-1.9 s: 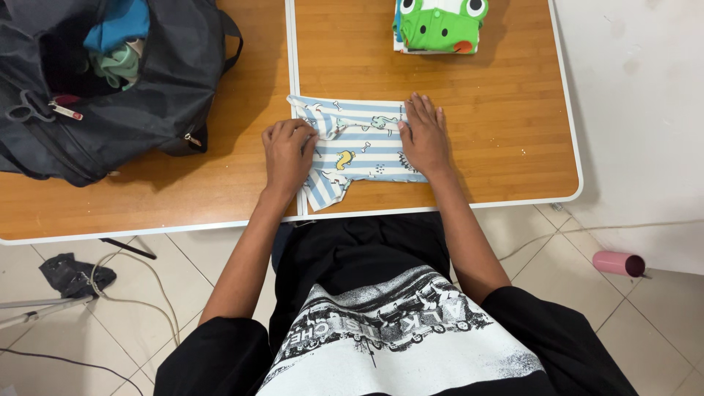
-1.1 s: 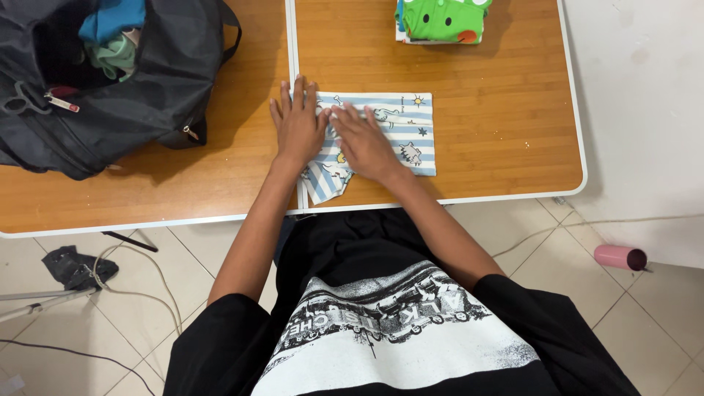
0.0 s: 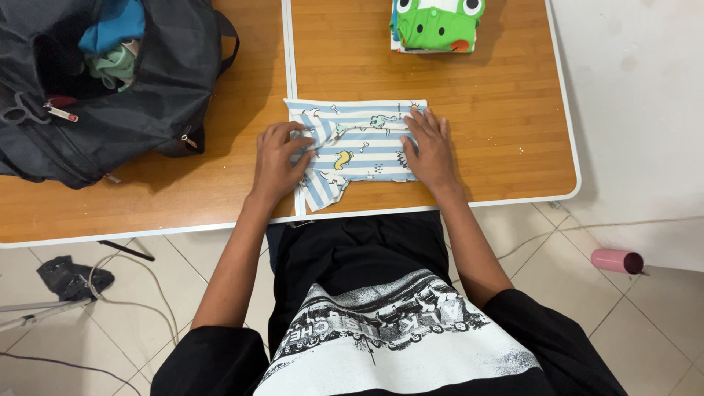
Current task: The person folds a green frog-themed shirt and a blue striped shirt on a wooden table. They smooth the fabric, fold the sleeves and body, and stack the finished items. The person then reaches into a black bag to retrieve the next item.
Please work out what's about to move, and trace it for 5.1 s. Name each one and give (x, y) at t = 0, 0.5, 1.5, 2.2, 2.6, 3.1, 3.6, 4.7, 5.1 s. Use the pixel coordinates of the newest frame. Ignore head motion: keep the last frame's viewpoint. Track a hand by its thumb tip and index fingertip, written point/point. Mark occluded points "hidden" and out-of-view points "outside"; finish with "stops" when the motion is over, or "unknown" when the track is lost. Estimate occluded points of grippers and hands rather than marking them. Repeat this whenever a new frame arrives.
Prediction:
left hand: (313, 156)/(312, 143) (304, 152)/(308, 144) (303, 155)/(308, 140) (309, 147)/(309, 140) (308, 124)/(307, 119) (317, 120)/(316, 105) (316, 134)/(311, 111) (347, 144)/(332, 109) (346, 144)/(331, 111)
right hand: (404, 139)/(405, 120) (343, 141)/(337, 138) (342, 148)/(337, 142) (343, 141)/(340, 137) (344, 124)/(342, 121) (349, 117)/(342, 103) (348, 133)/(349, 112) (381, 142)/(376, 126) (395, 122)/(397, 108)

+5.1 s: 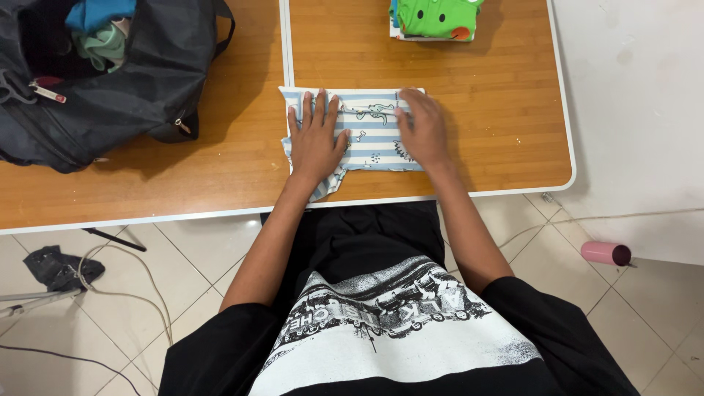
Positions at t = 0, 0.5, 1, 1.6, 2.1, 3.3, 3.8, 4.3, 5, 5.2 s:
left hand: (347, 131)/(333, 97) (347, 132)/(334, 98) (350, 131)/(337, 99) (398, 127)/(396, 99) (384, 121)/(382, 99) (303, 101)/(301, 98) (299, 96)/(294, 87) (337, 121)/(342, 103) (308, 173)/(314, 162) (293, 183)/(310, 173)
right hand: (398, 109)/(401, 95) (357, 119)/(364, 96) (403, 115)/(414, 93) (409, 118)/(414, 97) (412, 115)/(412, 95) (405, 118)/(406, 114) (406, 117)/(407, 112) (405, 119)/(404, 110) (412, 157)/(417, 141) (412, 180)/(412, 162)

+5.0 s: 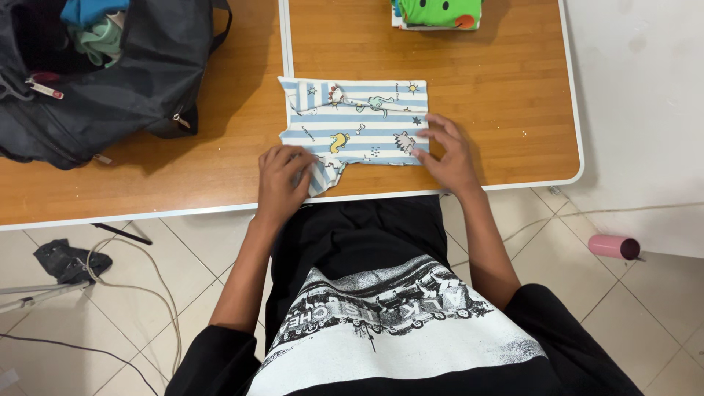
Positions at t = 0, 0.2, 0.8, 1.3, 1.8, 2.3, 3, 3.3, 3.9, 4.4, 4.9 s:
blue and white striped shirt: (354, 126) (355, 128) (355, 127) (358, 121) (360, 113) stops
left hand: (307, 170)/(312, 159) (292, 179)/(309, 170) (303, 171)/(303, 165) (305, 136)/(305, 132) (303, 111)/(301, 110) (306, 116)/(306, 89) (315, 128)/(316, 123) (319, 145)/(318, 139) (333, 120)/(328, 93) stops
right hand: (412, 154)/(417, 137) (412, 177)/(412, 159) (417, 161)/(417, 155) (425, 138)/(421, 132) (426, 120)/(423, 114) (421, 119)/(421, 108) (387, 141)/(385, 130) (389, 141)/(388, 131) (349, 155)/(356, 121) (382, 147)/(398, 117) (343, 147)/(348, 112)

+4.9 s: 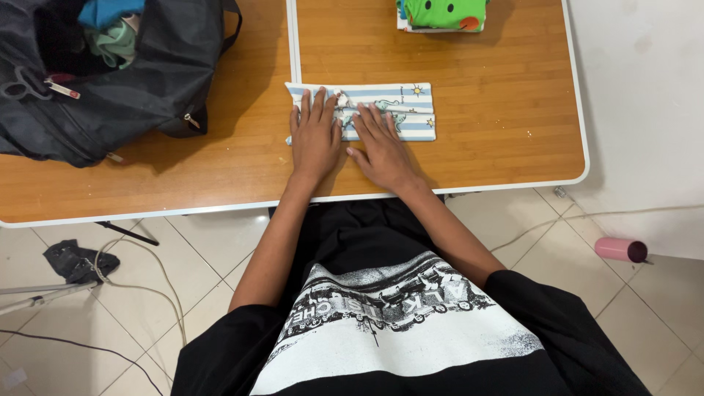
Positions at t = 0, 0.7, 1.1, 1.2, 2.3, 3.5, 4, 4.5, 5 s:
left hand: (339, 120)/(334, 93) (328, 112)/(327, 106) (330, 110)/(331, 106) (329, 108)/(331, 104) (338, 116)/(330, 96) (348, 111)/(342, 85) (321, 109)/(311, 83) (381, 128)/(374, 103) (417, 168)/(415, 147)
right hand: (349, 148)/(355, 112) (373, 152)/(378, 124) (372, 150)/(378, 124) (372, 151)/(378, 125) (362, 142)/(373, 110) (383, 127)/(391, 101) (384, 126)/(392, 101) (389, 133)/(398, 107) (424, 115)/(428, 101)

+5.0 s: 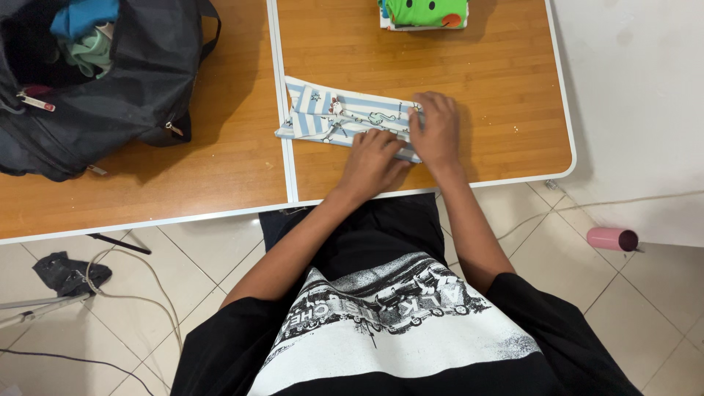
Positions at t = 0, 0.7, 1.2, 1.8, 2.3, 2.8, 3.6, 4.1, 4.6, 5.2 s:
blue and white striped shirt: (353, 120) (356, 119) (341, 116) stops
left hand: (406, 165)/(404, 145) (419, 150)/(417, 146) (368, 136)/(362, 133) (339, 138)/(332, 135) (372, 138)/(360, 108) (371, 142)/(359, 111) (371, 141)/(359, 111) (373, 143)/(371, 118) (374, 150)/(375, 133) (374, 135)/(372, 130)
right hand: (412, 112)/(416, 98) (423, 102)/(428, 98) (377, 81)/(380, 74) (377, 112)/(376, 99) (374, 132)/(361, 108) (379, 119)/(374, 95) (381, 124)/(383, 97) (387, 129)/(375, 111) (393, 129)/(380, 113) (397, 127)/(390, 104)

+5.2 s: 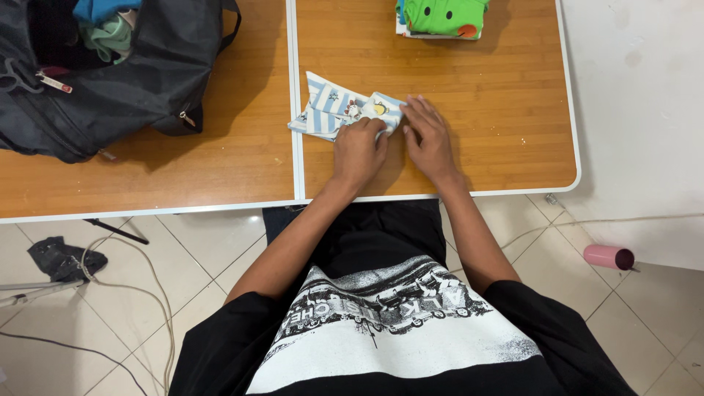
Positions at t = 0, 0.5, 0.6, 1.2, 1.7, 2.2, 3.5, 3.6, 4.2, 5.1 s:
blue and white striped shirt: (350, 113) (341, 104) (340, 102) (325, 107) (322, 104) (329, 109) stops
left hand: (385, 135)/(383, 130) (340, 105)/(337, 103) (330, 103)/(327, 102) (298, 112)/(293, 112) (331, 115)/(308, 90) (328, 119)/(321, 89) (343, 119)/(325, 92) (343, 119)/(325, 93) (337, 107)/(324, 82) (341, 113)/(332, 91)
right hand: (408, 128)/(402, 106) (411, 122)/(412, 96) (411, 123)/(413, 97) (409, 125)/(409, 100) (341, 105)/(329, 89) (353, 118)/(351, 104) (342, 107)/(334, 90) (345, 99)/(340, 84) (344, 105)/(335, 89) (355, 101)/(350, 82)

